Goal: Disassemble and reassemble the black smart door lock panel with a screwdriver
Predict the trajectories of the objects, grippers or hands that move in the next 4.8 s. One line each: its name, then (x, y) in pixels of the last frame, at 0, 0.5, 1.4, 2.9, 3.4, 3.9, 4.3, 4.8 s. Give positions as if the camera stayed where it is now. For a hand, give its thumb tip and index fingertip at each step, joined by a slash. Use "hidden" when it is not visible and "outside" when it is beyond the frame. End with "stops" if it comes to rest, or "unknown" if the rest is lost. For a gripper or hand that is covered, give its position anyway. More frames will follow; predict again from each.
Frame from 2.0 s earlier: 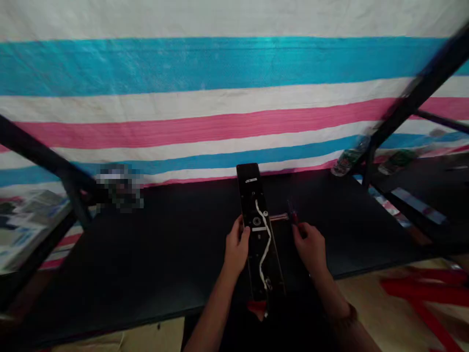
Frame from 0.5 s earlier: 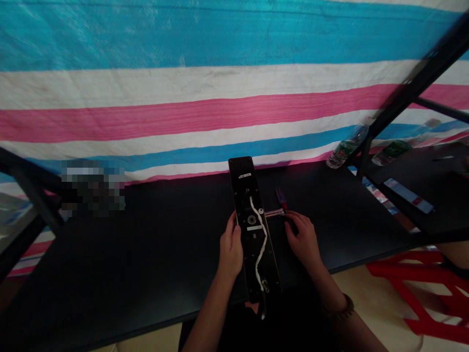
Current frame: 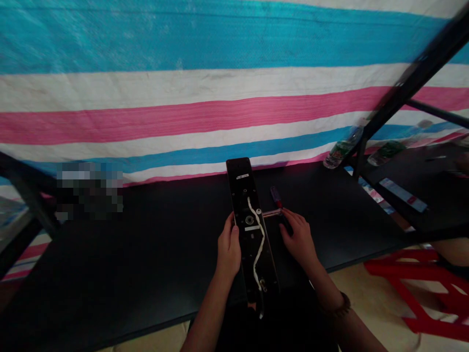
screwdriver with purple and red handle: (279, 204) (279, 205) (286, 206) hidden (309, 209) (320, 203) (284, 140) (258, 127)
left hand: (235, 224)/(237, 212) (235, 224)/(238, 212) (241, 225)/(239, 213) (209, 243)/(212, 240) (207, 240)/(209, 236) (238, 234)/(232, 216) (244, 234)/(232, 217) (245, 234)/(234, 217)
right hand: (283, 225)/(280, 212) (285, 222)/(284, 218) (258, 217)/(254, 217) unknown

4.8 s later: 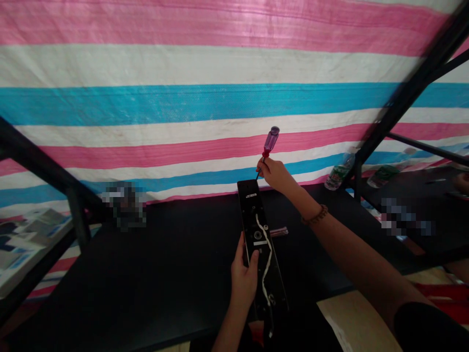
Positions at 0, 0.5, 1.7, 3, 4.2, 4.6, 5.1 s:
screwdriver with purple and red handle: (265, 154) (262, 157) (265, 152) (268, 153) (262, 153) (270, 158) (272, 165)
left hand: (256, 247)/(244, 232) (256, 249)/(244, 232) (256, 248)/(244, 232) (256, 250)/(245, 233) (257, 251)/(246, 235) (162, 202)/(128, 195) (144, 204)/(104, 199)

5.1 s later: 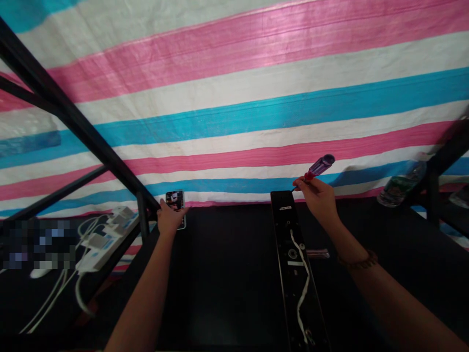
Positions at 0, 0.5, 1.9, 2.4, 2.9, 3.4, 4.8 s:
screwdriver with purple and red handle: (310, 175) (304, 177) (309, 173) (303, 174) (309, 170) (312, 161) (395, 231)
smartphone: (175, 208) (151, 211) (156, 208) stops
left hand: (188, 207)/(160, 200) (169, 208)/(134, 210) (158, 210)/(135, 213) (141, 210)/(140, 210) (292, 257)/(274, 232) (294, 261)/(279, 236) (243, 251)/(245, 249)
right hand: (297, 182)/(296, 183) (295, 184)/(294, 185) (296, 183)/(295, 185) (295, 183)/(294, 185) (293, 177)/(291, 181) (293, 172)/(292, 173) (357, 225)/(354, 233)

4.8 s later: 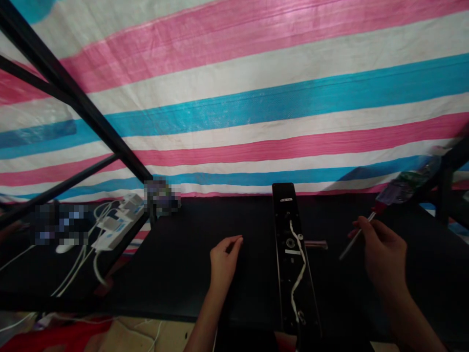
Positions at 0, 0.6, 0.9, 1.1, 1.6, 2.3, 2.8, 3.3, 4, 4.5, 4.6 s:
screwdriver with purple and red handle: (377, 211) (342, 235) (339, 236) (348, 213) stops
black lock back cover plate: (293, 254) (293, 254) (293, 254) (293, 254) (295, 255) (297, 253) hidden hidden (346, 267) (344, 254) (341, 253)
left hand: (243, 239)/(245, 237) (243, 247)/(247, 246) (242, 245)/(245, 246) (241, 242)/(245, 239) (282, 271)/(279, 250) (282, 269)/(279, 247) (283, 271)/(287, 252) (283, 272)/(279, 250) (283, 272)/(284, 252) stops
right hand: (357, 218)/(354, 226) (342, 244)/(344, 247) (340, 243)/(343, 246) (336, 237)/(339, 232) (285, 223)/(279, 210) (290, 218)/(282, 216) unknown

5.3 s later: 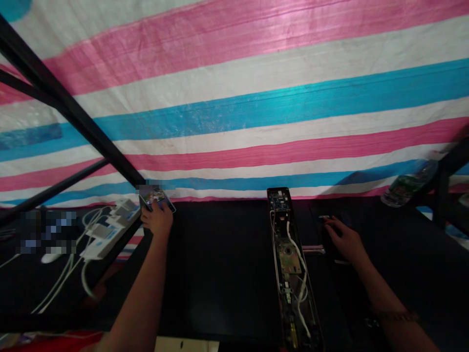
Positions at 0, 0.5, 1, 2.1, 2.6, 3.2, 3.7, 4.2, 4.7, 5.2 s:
left hand: (165, 204)/(153, 200) (162, 209)/(146, 206) (168, 207)/(146, 206) (169, 205)/(150, 202) (171, 205)/(152, 201) (173, 205)/(154, 200) (173, 202)/(156, 197) (167, 198)/(146, 196) (166, 203)/(143, 203) (220, 234)/(218, 225)
right hand: (326, 227)/(324, 225) (327, 227)/(324, 224) (327, 227)/(324, 225) (327, 227)/(325, 226) (327, 227)/(324, 225) (327, 227)/(325, 226) (328, 227)/(325, 225) (327, 227)/(325, 224) (327, 227)/(325, 225) (343, 220)/(340, 214)

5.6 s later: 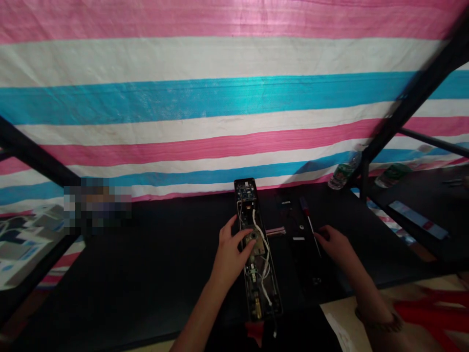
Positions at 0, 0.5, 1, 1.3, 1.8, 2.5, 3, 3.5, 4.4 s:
metal bracket plate with round hole: (254, 242) (246, 242) (222, 273) (223, 273) (219, 270) (214, 270) stops
small metal ring part: hidden hidden (251, 240) (270, 232) (283, 249) (282, 250) hidden hidden hidden
thin white wire: (240, 219) (240, 219) (240, 219) (240, 219) (240, 219) (240, 230) (240, 231) (240, 232) (221, 252)
left hand: (250, 240)/(252, 231) (239, 240)/(240, 233) (218, 268)/(221, 259) (215, 269)/(220, 260) (212, 267)/(217, 257) (251, 265)/(242, 245) (246, 263)/(242, 245) (244, 263)/(241, 244) (246, 262)/(244, 248)
right hand: (315, 232)/(317, 234) (309, 232)/(307, 231) (255, 239)/(250, 235) (273, 237)/(270, 229) (284, 246)/(279, 243) (246, 208)/(239, 202) (240, 203)/(230, 196) (239, 203)/(235, 204) (218, 217)/(210, 218)

